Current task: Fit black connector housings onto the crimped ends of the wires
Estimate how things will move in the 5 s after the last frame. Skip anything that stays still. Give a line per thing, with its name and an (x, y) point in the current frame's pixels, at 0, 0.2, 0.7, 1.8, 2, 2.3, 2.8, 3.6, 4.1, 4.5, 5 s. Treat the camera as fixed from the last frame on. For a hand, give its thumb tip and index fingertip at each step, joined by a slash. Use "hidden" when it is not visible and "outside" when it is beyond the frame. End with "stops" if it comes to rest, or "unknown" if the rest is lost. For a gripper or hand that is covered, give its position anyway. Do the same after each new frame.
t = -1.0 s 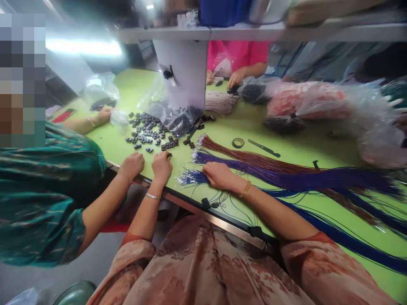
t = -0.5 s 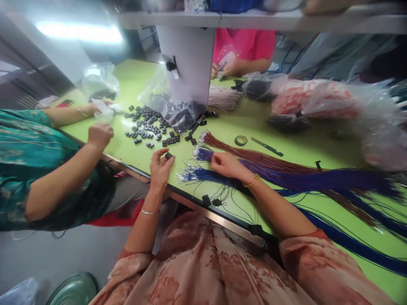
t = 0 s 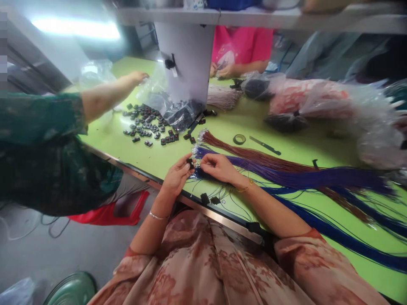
black connector housing: (190, 163) (195, 166) (197, 168) (196, 166) (198, 166) (200, 166) (200, 164) (204, 166) stops
left hand: (191, 165)/(191, 155) (194, 166)/(196, 157) (196, 167)/(198, 160) (198, 166)/(198, 160) (198, 165)/(199, 160) (200, 165)/(200, 160) (199, 164)/(199, 158) (204, 165)/(201, 160) (207, 164)/(203, 160) (205, 162)/(202, 159) (204, 162)/(202, 159)
right hand: (202, 167)/(203, 169) (202, 169)/(206, 171) (203, 172)/(204, 174) (213, 151)/(212, 152) (214, 149)/(213, 150) (205, 148)/(204, 149) (208, 162)/(210, 164) (207, 167)/(211, 170) (209, 161)/(210, 165) (213, 142)/(213, 144) (206, 138)/(206, 141)

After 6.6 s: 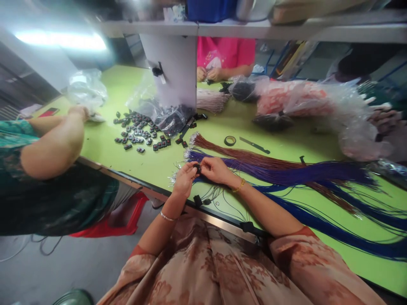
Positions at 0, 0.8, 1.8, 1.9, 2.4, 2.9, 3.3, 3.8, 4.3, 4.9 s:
black connector housing: (198, 169) (209, 203) stops
black connector housing: hidden hidden (181, 163) (186, 166) (188, 170) (189, 172) (188, 173) (188, 169) stops
right hand: (202, 167)/(205, 171) (190, 191)/(192, 193) (196, 170)/(197, 171) (196, 172)/(197, 173) (195, 175)/(199, 177) (192, 173)/(195, 175) (192, 175)/(195, 178) (203, 154)/(203, 155) (193, 154)/(193, 156) (197, 170)/(199, 171)

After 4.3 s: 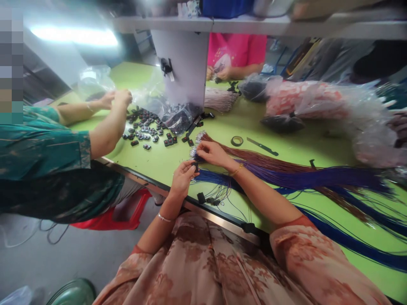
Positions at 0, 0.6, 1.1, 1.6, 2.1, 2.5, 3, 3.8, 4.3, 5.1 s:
right hand: (200, 153)/(199, 155) (204, 169)/(205, 170) (204, 169)/(206, 171) (204, 171)/(204, 173) (204, 171)/(204, 173) (205, 172)/(205, 174) (205, 171)/(205, 173) (211, 144)/(211, 146) (208, 140)/(208, 143) (206, 165)/(207, 166)

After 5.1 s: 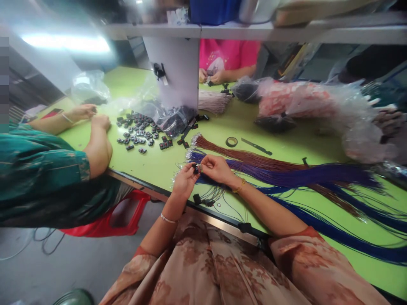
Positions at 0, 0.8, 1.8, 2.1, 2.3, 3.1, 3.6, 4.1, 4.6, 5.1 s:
black connector housing: (195, 168) (197, 171) (217, 205) (225, 219) stops
black connector housing: hidden hidden hidden hidden (163, 148) (181, 168) (187, 174) (189, 175) stops
left hand: (195, 168)/(193, 164) (196, 169)/(195, 166) (232, 217)/(240, 212) (167, 151)/(168, 144) (163, 150)/(165, 148) (182, 172)/(183, 162) (187, 172)/(189, 166) (190, 173)/(189, 170) stops
right hand: (201, 167)/(202, 168) (202, 171)/(201, 171) (198, 175)/(199, 174) (201, 175)/(200, 178) (202, 174)/(202, 175) (193, 172)/(192, 173) (196, 177)/(195, 179) (194, 178)/(193, 180) (202, 159)/(201, 161) (205, 156)/(206, 157)

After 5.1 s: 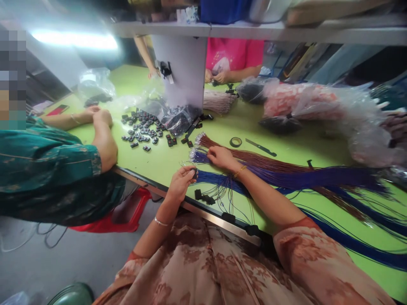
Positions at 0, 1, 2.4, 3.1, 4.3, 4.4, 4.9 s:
right hand: (209, 155)/(209, 156) (201, 166)/(203, 169) (205, 165)/(207, 170) (213, 145)/(213, 145) (206, 162)/(208, 165) (206, 164)/(209, 167) (207, 166)/(209, 169)

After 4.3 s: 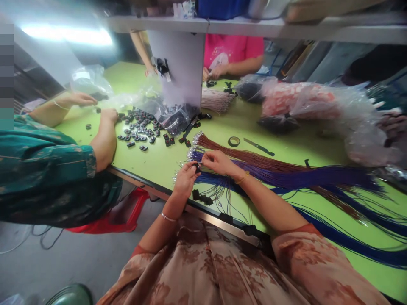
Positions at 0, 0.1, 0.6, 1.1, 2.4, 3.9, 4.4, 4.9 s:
black connector housing: (197, 168) (197, 167) (198, 168) (200, 170) (237, 218) stops
black connector housing: hidden hidden hidden hidden (168, 147) (192, 170) stops
left hand: (197, 166)/(195, 163) (197, 166)/(195, 163) (198, 166)/(195, 163) (201, 168)/(198, 164) (168, 148)/(171, 147) (192, 170)/(193, 164) (196, 173)/(193, 167) (197, 170)/(193, 166)
right hand: (203, 162)/(206, 165) (204, 163)/(207, 167) (204, 165)/(206, 169) (205, 169)/(206, 172) (206, 173)/(206, 175) (199, 172)/(205, 178) (199, 174)/(202, 179) (202, 158)/(202, 160)

